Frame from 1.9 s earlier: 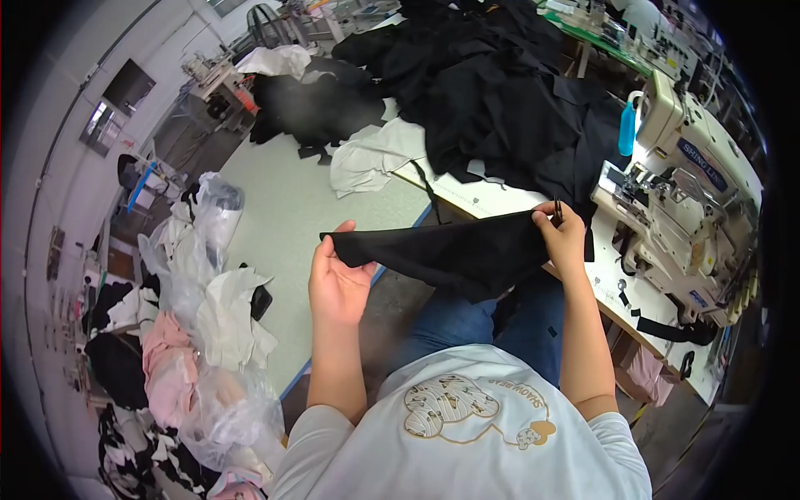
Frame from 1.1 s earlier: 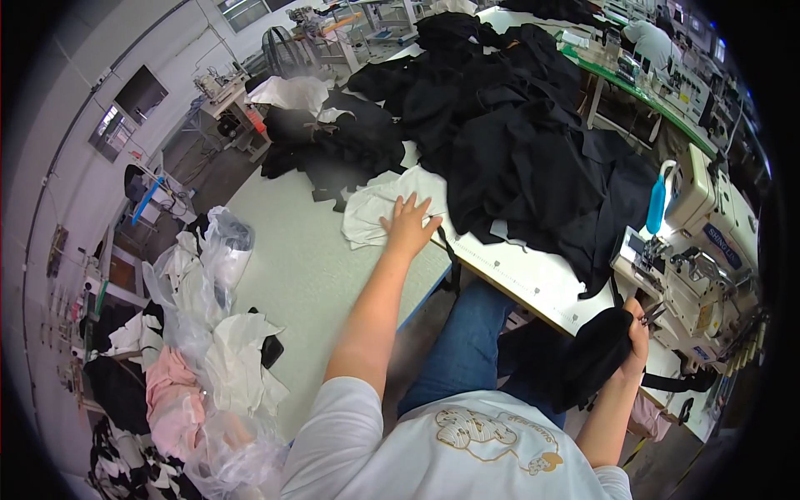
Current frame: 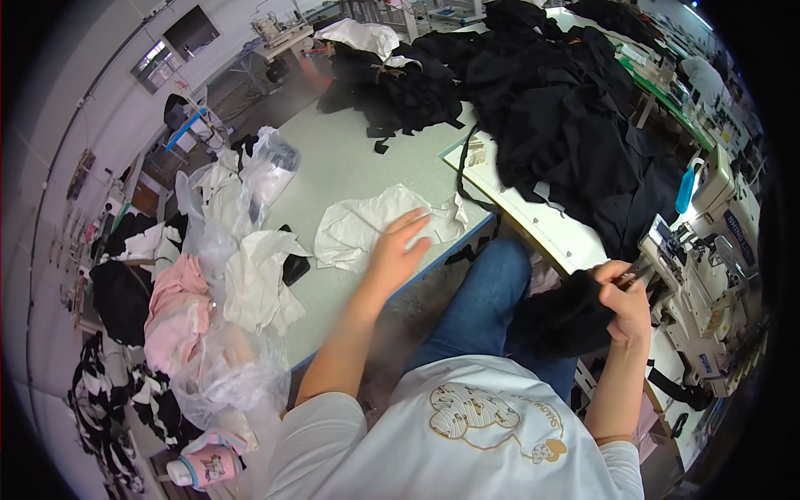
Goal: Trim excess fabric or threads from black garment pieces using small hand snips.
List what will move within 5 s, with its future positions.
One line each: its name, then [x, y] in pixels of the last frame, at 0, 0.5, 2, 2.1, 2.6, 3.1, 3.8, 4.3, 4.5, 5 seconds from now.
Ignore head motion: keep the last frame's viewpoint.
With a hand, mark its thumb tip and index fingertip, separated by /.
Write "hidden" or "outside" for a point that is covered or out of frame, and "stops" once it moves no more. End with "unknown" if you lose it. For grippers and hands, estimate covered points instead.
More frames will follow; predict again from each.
small hand snips: [628, 278] [579, 245] [493, 228] [488, 232] hidden hidden hidden [572, 300] [544, 287] [517, 249]
black garment piece: [565, 317] [515, 311] [494, 282] stops
crumpled white cloth: [381, 225] [366, 228] [374, 210] [369, 209] [364, 193] [364, 193] [364, 193] [364, 193] [364, 193] [368, 213]
long black fabric strip: [461, 172] [461, 172] [481, 176] [480, 174] [475, 175] [459, 195] [366, 179] [390, 170] [415, 156] [398, 171]
left hand: [433, 243]/[430, 216] [465, 298]/[471, 289] [384, 252]/[384, 219] [382, 247]/[381, 219] [452, 174]/[456, 163] [456, 150]/[453, 154] [326, 178]/[333, 179] [295, 86]/[306, 96] [278, 53]/[290, 59] [388, 238]/[389, 203]
right hand: [600, 292]/[597, 281] [540, 281]/[547, 272] [491, 234]/[492, 202] [487, 237]/[488, 204] [464, 239]/[460, 213] [460, 242]/[462, 217] [463, 238]/[464, 232] [558, 307]/[556, 313] [527, 291]/[524, 294] [499, 251]/[497, 261]

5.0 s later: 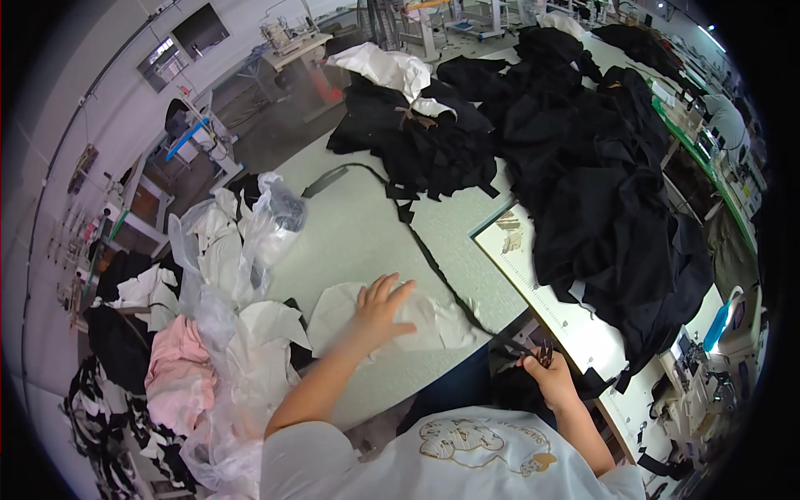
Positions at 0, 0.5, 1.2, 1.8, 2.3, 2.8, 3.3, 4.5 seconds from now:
small hand snips: [542, 356] [509, 376] [465, 408] [581, 375] [670, 341] [704, 358] hidden [591, 178]
black garment piece: [519, 387] [519, 387] [519, 387] [538, 400] [592, 376] [554, 409] [532, 413] [489, 315]
crumpled white cloth: [390, 319] [301, 269] [420, 270] [400, 283] stops
long black fabric strip: [422, 250] [422, 259] [383, 226] [370, 228] stops
left hand: [406, 323]/[409, 285] [314, 255]/[320, 251] [423, 262]/[421, 240] [531, 394]/[542, 357] [555, 383]/[555, 375] [437, 447]/[439, 430] [404, 468]/[412, 440] [369, 355]/[381, 349]
right hand: [524, 358]/[520, 365] [495, 379]/[492, 383] [459, 418]/[463, 416] [551, 394]/[542, 369] [638, 366]/[626, 340] [696, 348]/[689, 334] [691, 346]/[686, 338] [580, 196]/[566, 184]

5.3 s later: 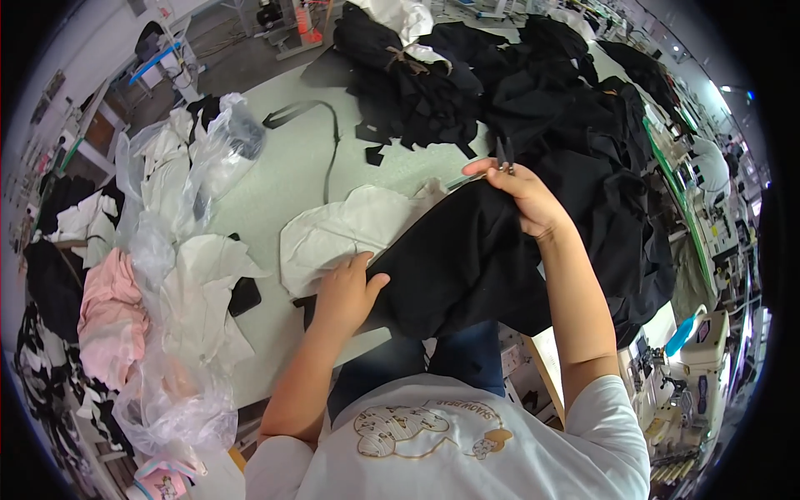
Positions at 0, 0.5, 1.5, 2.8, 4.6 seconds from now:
small hand snips: [504, 157] [507, 193] [512, 183] [545, 309] [466, 236]
black garment piece: [456, 265] [429, 279] [471, 281] [381, 354] [360, 247]
left hand: [380, 277]/[368, 260] [291, 264]/[298, 262] [399, 309]/[407, 280] [187, 343]/[198, 322] [324, 319]/[320, 290]
right hand: [488, 174]/[470, 174] [495, 224]/[470, 211] [494, 199]/[481, 191] [536, 322]/[534, 310] [457, 233]/[447, 227]

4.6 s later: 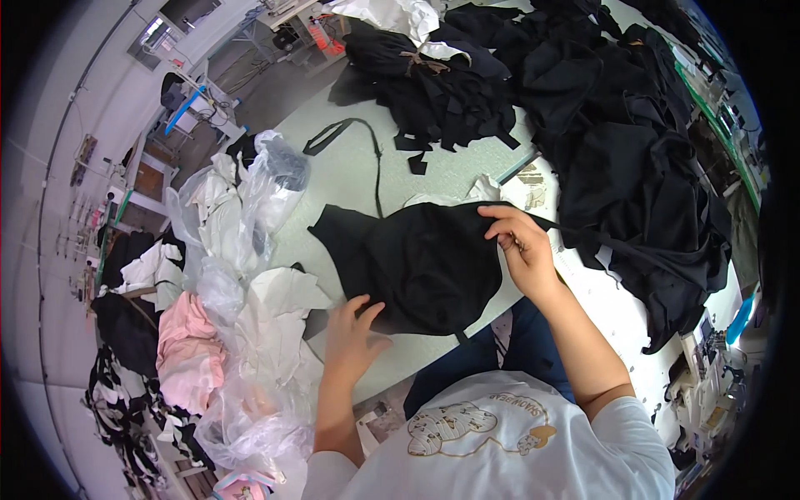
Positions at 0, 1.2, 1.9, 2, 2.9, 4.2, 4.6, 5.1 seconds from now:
small hand snips: [514, 239] [519, 143] [533, 259] [536, 242] [545, 255] [526, 267] [625, 289] [654, 195]
black garment piece: [412, 265] [333, 194] [384, 262] stops
black garment piece: hidden hidden [611, 244] [611, 244] [622, 252] [610, 240] [609, 238] [519, 279]
left hand: [388, 336]/[381, 310] [237, 285]/[243, 276] [496, 230]/[503, 224] [523, 220]/[529, 213] [512, 235]/[516, 241] [496, 261]/[508, 225] [415, 212]/[414, 205] [281, 231]/[294, 225]
right hand: [505, 237]/[493, 233] [486, 155]/[480, 154] [536, 264]/[525, 244] [550, 277]/[541, 256] [558, 278]/[549, 256] [528, 276]/[525, 276] [623, 288]/[635, 281] [632, 212]/[635, 213]

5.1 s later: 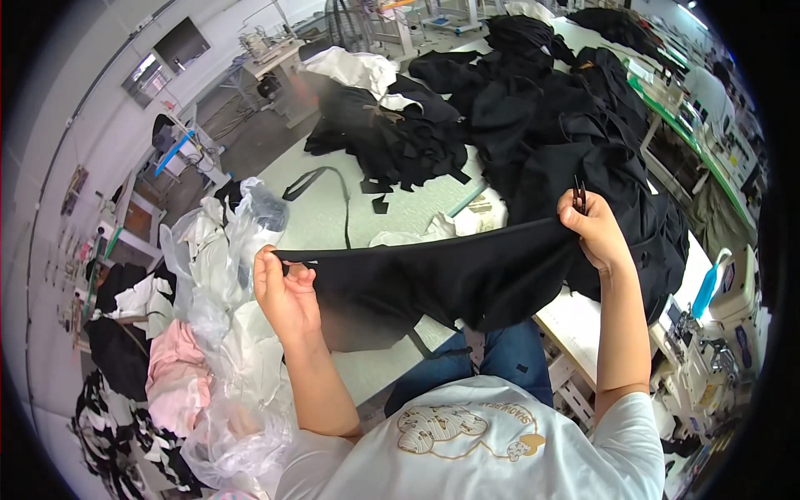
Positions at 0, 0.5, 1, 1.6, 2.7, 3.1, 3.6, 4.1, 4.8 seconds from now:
small hand snips: [580, 196] [554, 168] [472, 191] [522, 204] [475, 263] [469, 271] [450, 275] [435, 316] [460, 229]
black garment piece: [444, 278] [419, 278] [446, 283] [401, 271] [389, 283] [393, 279] [381, 284] [382, 290] [381, 276]
left hand: [262, 254]/[273, 250] [266, 257]/[271, 253] [446, 238]/[441, 235] [263, 235]/[270, 232] [338, 355]/[340, 343] [375, 335]/[372, 321] [310, 286]/[312, 282] [375, 348]/[373, 331] [399, 339]/[399, 317]
right hand: [557, 215]/[566, 217] [533, 176]/[537, 185] [451, 217]/[459, 223] [513, 242]/[521, 234] [468, 268]/[460, 265] [464, 271]/[457, 263] [443, 277]/[437, 265] [446, 322]/[444, 309] [473, 231]/[468, 221]

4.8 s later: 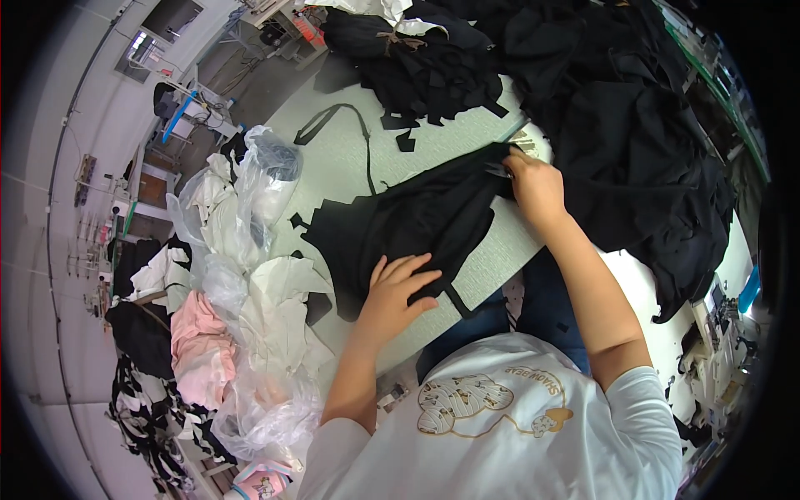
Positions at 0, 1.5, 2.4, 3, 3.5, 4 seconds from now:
small hand snips: [500, 171] [525, 209] [557, 138] [527, 173] [517, 170] [540, 176]
black garment piece: [412, 227] [412, 238] [454, 239] [450, 241] [452, 244] [459, 247]
black garment piece: [625, 212] [625, 212] [644, 180] [637, 184] [636, 182] [643, 191]
left hand: [433, 298]/[434, 273] [414, 250]/[408, 223] [513, 154]/[516, 154] [512, 172]/[525, 145] [515, 179]/[527, 150] [510, 163]/[530, 135]
right hand: [515, 173]/[509, 162] [515, 206]/[503, 193] [541, 139]/[522, 116] [534, 168]/[525, 190] [521, 171]/[521, 193] [544, 190]/[534, 198]

